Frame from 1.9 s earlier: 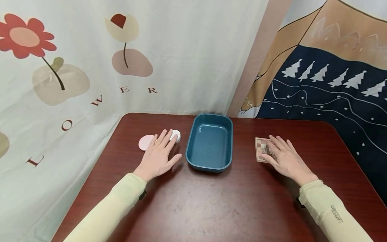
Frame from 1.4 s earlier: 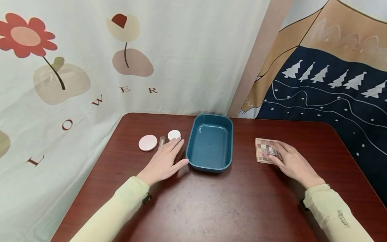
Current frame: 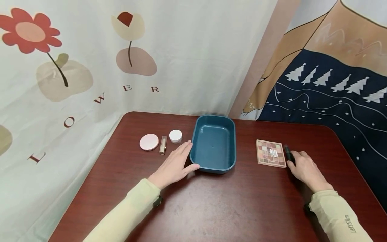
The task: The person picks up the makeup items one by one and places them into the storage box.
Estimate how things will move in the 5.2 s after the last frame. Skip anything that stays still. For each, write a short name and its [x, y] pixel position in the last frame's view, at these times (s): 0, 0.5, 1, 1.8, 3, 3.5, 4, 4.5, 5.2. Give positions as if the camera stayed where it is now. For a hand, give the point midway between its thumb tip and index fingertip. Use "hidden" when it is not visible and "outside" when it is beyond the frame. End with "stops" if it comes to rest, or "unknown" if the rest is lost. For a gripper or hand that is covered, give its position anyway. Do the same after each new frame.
black makeup pen: [289, 155] [289, 155] [288, 153] [268, 146] [244, 143] [231, 144] [222, 149] [218, 152] [213, 157]
right hand: [286, 157] [286, 159] [287, 158] [266, 150] [243, 148] [231, 148] [221, 151] [216, 154] [211, 158]

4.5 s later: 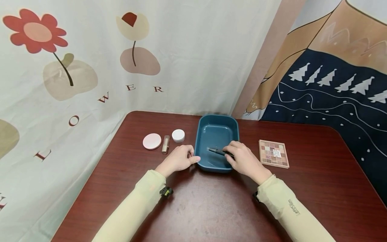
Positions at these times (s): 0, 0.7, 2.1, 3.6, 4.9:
black makeup pen: [220, 152] [216, 157] [213, 164] stops
right hand: [219, 153] [214, 157] [213, 163] [222, 155] [255, 146]

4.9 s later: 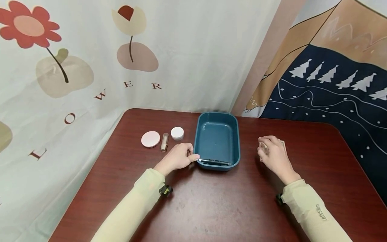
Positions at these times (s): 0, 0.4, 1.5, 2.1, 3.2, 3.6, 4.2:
right hand: [255, 144] [261, 145] [265, 149] [265, 154] [266, 153] [267, 158] [266, 157]

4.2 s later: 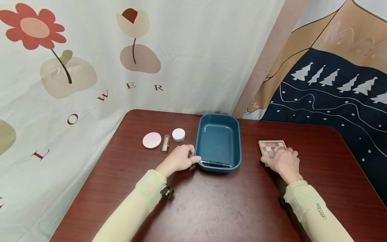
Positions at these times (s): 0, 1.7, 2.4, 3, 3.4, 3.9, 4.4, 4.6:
square eyeshadow palette: [274, 153] [262, 146] [257, 145] [250, 141] [244, 140] [237, 140] [233, 140] [231, 140]
right hand: [268, 160] [259, 150] [255, 149] [248, 146] [242, 145] [236, 145] [231, 143] [229, 143]

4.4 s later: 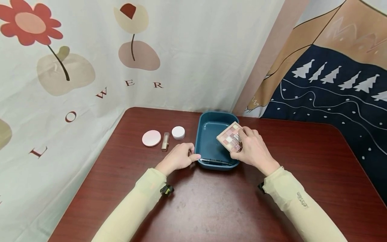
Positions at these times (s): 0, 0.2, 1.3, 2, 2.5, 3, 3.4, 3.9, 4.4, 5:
square eyeshadow palette: [233, 138] [231, 138] [222, 139] [219, 141] [217, 142] [217, 144] [217, 145] stops
right hand: [231, 141] [229, 141] [220, 143] [217, 143] [214, 145] [213, 146] [213, 146] [212, 147] stops

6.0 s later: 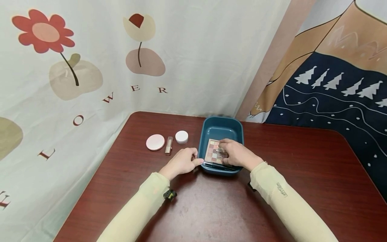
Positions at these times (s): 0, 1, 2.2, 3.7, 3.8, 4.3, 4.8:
left hand: [194, 162] [194, 162] [194, 162] [193, 162] [193, 162] [192, 161] [184, 158]
right hand: [215, 154] [227, 148] [238, 151] [236, 165] stops

